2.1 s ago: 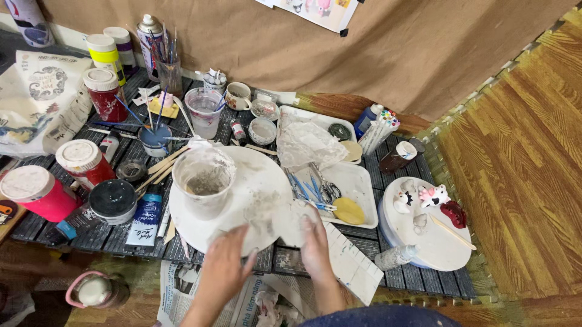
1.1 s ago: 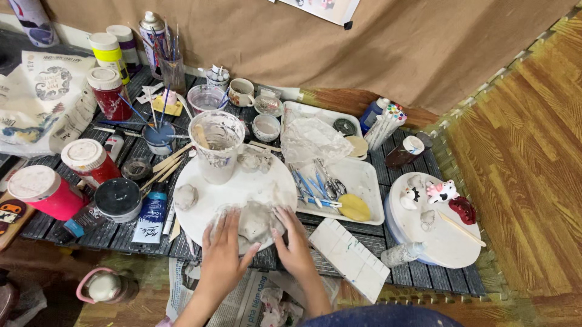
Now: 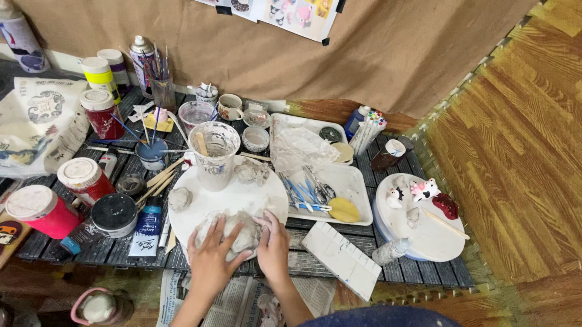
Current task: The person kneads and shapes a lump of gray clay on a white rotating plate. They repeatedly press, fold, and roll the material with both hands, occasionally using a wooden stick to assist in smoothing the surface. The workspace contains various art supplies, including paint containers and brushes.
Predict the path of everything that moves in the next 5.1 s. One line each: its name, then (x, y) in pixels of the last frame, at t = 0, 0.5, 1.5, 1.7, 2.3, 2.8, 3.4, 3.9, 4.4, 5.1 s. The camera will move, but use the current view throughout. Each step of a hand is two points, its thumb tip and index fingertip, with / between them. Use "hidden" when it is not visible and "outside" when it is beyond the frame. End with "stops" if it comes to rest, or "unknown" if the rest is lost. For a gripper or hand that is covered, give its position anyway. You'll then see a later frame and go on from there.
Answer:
left hand: (250, 252)/(240, 224) (247, 256)/(237, 224) (249, 259)/(234, 217) (247, 259)/(232, 219) (240, 261)/(230, 215) (254, 248)/(237, 224) (255, 246)/(241, 223) (254, 247)/(241, 214) (254, 256)/(244, 210) (260, 263)/(253, 211)
right hand: (265, 229)/(266, 211) (258, 223)/(255, 204) (250, 221)/(246, 214) (245, 229)/(244, 217) (261, 235)/(252, 222) (260, 242)/(248, 225) (263, 236)/(253, 224) (264, 239)/(254, 226) (265, 247)/(255, 229) (272, 255)/(267, 235)

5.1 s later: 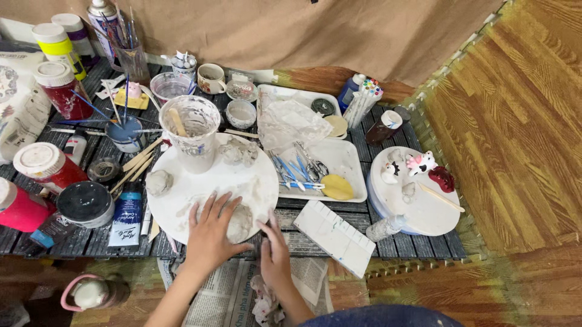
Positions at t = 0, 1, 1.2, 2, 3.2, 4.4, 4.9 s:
left hand: (249, 250)/(238, 197) (253, 238)/(240, 199) (256, 237)/(236, 194) (225, 249)/(213, 210) (232, 238)/(221, 218) (231, 238)/(221, 209) (233, 236)/(223, 212)
right hand: (261, 241)/(255, 220) (259, 251)/(252, 229) (267, 252)/(258, 230) (251, 246)/(260, 226) (253, 234)/(256, 209) (250, 228)/(259, 212) (245, 230)/(257, 210)

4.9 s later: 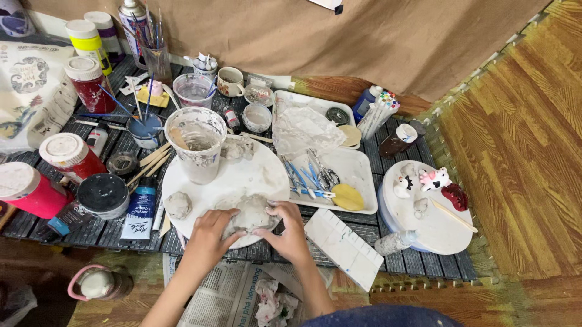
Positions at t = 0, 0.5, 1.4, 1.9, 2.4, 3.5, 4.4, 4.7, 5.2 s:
large gray clay lump: (252, 213) (251, 213) (259, 211) (260, 207) (262, 201) (262, 201) (284, 207) (259, 221) (239, 232)
left hand: (244, 235)/(236, 211) (243, 236)/(234, 210) (241, 233)/(245, 211) (248, 234)/(245, 204) (246, 219)/(246, 208) (249, 217)/(250, 196) (235, 219)/(238, 203) (238, 226)/(245, 203) (205, 215)/(250, 208)
right hand: (255, 230)/(269, 211) (261, 231)/(270, 212) (259, 234)/(272, 208) (258, 226)/(275, 202) (258, 221)/(265, 198) (264, 222)/(267, 193) (290, 204)/(286, 197) (258, 227)/(272, 198) (299, 233)/(287, 205)

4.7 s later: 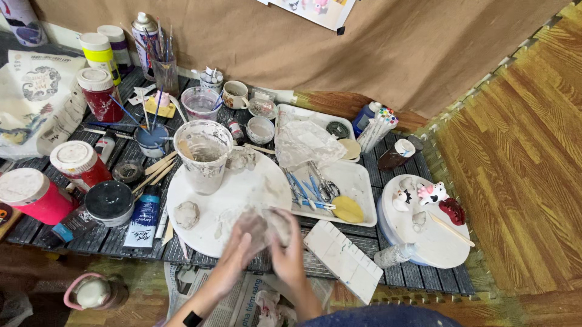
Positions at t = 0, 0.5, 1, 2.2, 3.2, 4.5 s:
large gray clay lump: (266, 228) (247, 238) (252, 241) (270, 246) (247, 241) (273, 186)
small gray clay lump: (186, 214) (186, 214) (186, 214) (186, 214) (186, 214) (229, 240)
left hand: (247, 232)/(253, 210) (215, 221)/(259, 215) (233, 222)/(255, 217) (253, 229)/(268, 226) (196, 236)/(230, 208) (240, 252)/(223, 225)
right hand: (265, 233)/(278, 207) (305, 240)/(293, 213) (285, 240)/(275, 225) (305, 235)/(278, 214) (287, 227)/(261, 207) (240, 247)/(239, 223)

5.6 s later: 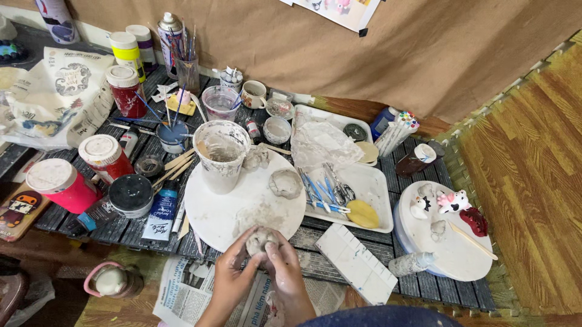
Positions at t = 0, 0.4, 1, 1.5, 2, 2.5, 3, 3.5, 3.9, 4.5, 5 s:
small gray clay lump: (261, 243) (256, 240) (260, 243) (258, 240) (252, 243) (254, 246) (248, 239) (262, 253) (262, 247) (256, 244) (252, 245)
left hand: (262, 256)/(255, 227) (255, 249)/(250, 226) (254, 250)/(249, 233) (252, 245)/(246, 232) (248, 246)/(246, 227) (248, 249)/(244, 232) (236, 242)/(218, 215) (251, 258)/(255, 232) (261, 266)/(257, 231) (245, 253)/(244, 237) (240, 250)/(242, 230)
right hand: (270, 244)/(261, 231) (272, 244)/(265, 230) (268, 241)/(261, 235) (263, 237)/(259, 230) (265, 248)/(257, 236) (261, 247)/(258, 237) (273, 246)/(262, 233) (263, 268)/(260, 236) (262, 253)/(261, 237) (258, 247)/(257, 238) (272, 239)/(256, 235)

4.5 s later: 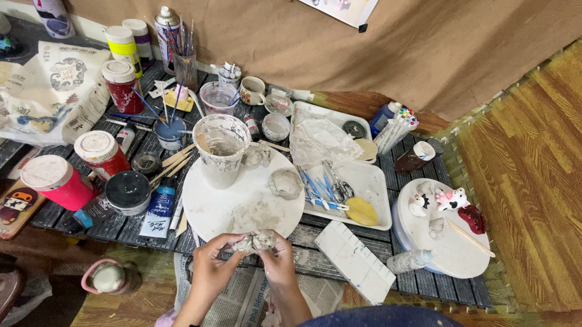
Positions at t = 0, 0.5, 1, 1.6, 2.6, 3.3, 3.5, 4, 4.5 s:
small gray clay lump: (254, 242) (250, 243) (254, 234) (254, 233) (250, 234) (244, 228) (246, 227) (253, 227) (262, 226)
left hand: (243, 251)/(241, 235) (238, 248)/(239, 228) (253, 251)/(238, 217) (248, 243)/(243, 228) (256, 259)/(237, 217) (242, 250)/(231, 218) (239, 245)/(234, 220) (241, 236)/(237, 224) (257, 251)/(249, 211)
right hand: (256, 245)/(254, 236) (270, 237)/(253, 233) (257, 243)/(262, 216) (258, 237)/(258, 223) (267, 244)/(266, 230) (256, 240)/(250, 210) (249, 239)/(247, 215) (255, 228)/(253, 218) (268, 224)/(268, 204)

